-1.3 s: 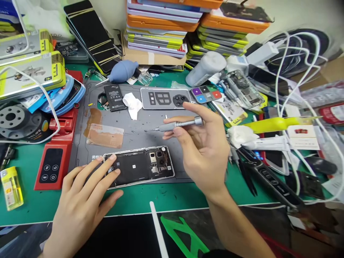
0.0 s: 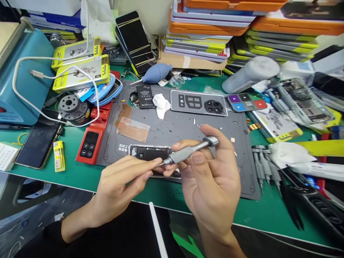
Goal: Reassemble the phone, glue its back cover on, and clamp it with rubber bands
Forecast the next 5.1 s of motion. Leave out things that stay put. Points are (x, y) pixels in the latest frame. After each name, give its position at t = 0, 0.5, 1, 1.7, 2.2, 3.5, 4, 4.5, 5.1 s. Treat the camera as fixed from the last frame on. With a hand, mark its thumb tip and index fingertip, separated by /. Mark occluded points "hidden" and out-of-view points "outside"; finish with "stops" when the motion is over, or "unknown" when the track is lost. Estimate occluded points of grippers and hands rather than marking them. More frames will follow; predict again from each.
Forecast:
gray precision screwdriver: (188, 152) (184, 151) (187, 159) (251, 141) (202, 138) (202, 143) (198, 142) (199, 143) (196, 140)
opened phone without back cover: (152, 156) (152, 156) (152, 156) (161, 159) stops
left hand: (151, 173)/(168, 159) (149, 173)/(164, 158) (144, 170)/(158, 157) (139, 168)/(150, 156) stops
right hand: (193, 153)/(203, 129) (189, 153)/(198, 131) (187, 165)/(210, 143) (229, 146)/(301, 121) (197, 144)/(223, 118) (199, 149)/(220, 123) (194, 147)/(215, 121) (193, 146)/(208, 127) (201, 146)/(208, 128)

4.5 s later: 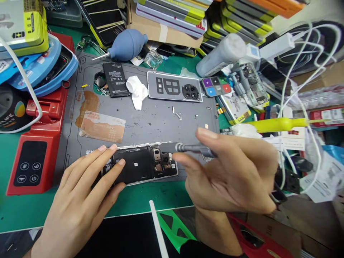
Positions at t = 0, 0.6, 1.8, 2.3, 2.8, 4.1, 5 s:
gray precision screwdriver: (188, 148) (187, 148) hidden hidden (291, 126) (193, 198) (188, 202)
opened phone without back cover: (140, 164) (140, 165) (142, 162) (143, 165) (144, 164) (150, 159) (150, 159)
left hand: (114, 181)/(123, 162) (113, 181)/(123, 164) (115, 179)/(126, 159) (117, 181)/(125, 166) (121, 182)/(130, 166) (144, 233)/(165, 218) (147, 229)/(163, 218)
right hand: (177, 148)/(205, 130) (190, 152)/(207, 132) unknown

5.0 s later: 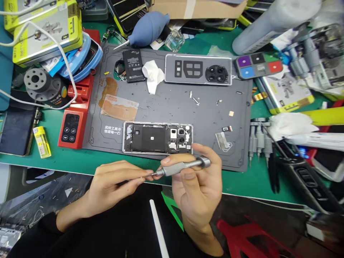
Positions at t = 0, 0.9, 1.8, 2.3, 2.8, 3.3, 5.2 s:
gray precision screwdriver: (182, 167) (190, 172) (189, 176) (188, 176) (190, 175) hidden (236, 125)
left hand: (145, 181)/(157, 175) (147, 183)/(162, 178) (146, 178)/(157, 174) (143, 177)/(153, 176) (143, 176)/(157, 169) (128, 157)/(135, 153) (99, 144)/(101, 156)
right hand: (185, 168)/(194, 148) (193, 177)/(211, 157) (188, 183)/(214, 164) (180, 185)/(208, 165) (180, 186)/(209, 163) unknown

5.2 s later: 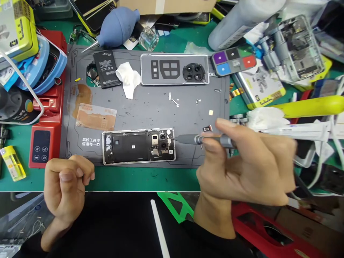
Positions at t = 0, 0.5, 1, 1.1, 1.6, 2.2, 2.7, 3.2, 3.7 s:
gray precision screwdriver: (204, 140) (207, 135) (180, 163) (174, 169) (141, 166) (139, 172) (133, 168) (135, 172) (137, 143)
right hand: (206, 141)/(229, 121) (197, 140)/(233, 120) unknown

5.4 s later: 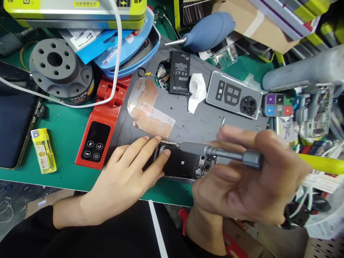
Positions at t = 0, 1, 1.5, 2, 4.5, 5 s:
gray precision screwdriver: (218, 152) (222, 156) (225, 159) (223, 154) hidden hidden
yellow lighter: (44, 150) (44, 150) (44, 150) (44, 150) hidden outside
left hand: (155, 168)/(166, 151) (156, 168)/(167, 153) (156, 167)/(164, 153) (166, 145)/(165, 139) unknown

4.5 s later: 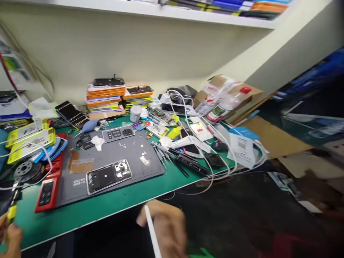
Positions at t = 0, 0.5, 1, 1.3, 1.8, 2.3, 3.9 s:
yellow lighter: hidden (195, 191) (158, 214) (156, 220) (154, 222) (153, 221) (25, 209)
right hand: outside/(111, 205) (190, 192)/(186, 189) (154, 206)/(155, 212) (151, 208)/(152, 213) (154, 201)/(151, 206) (151, 200)/(150, 203) (123, 152)/(117, 144)

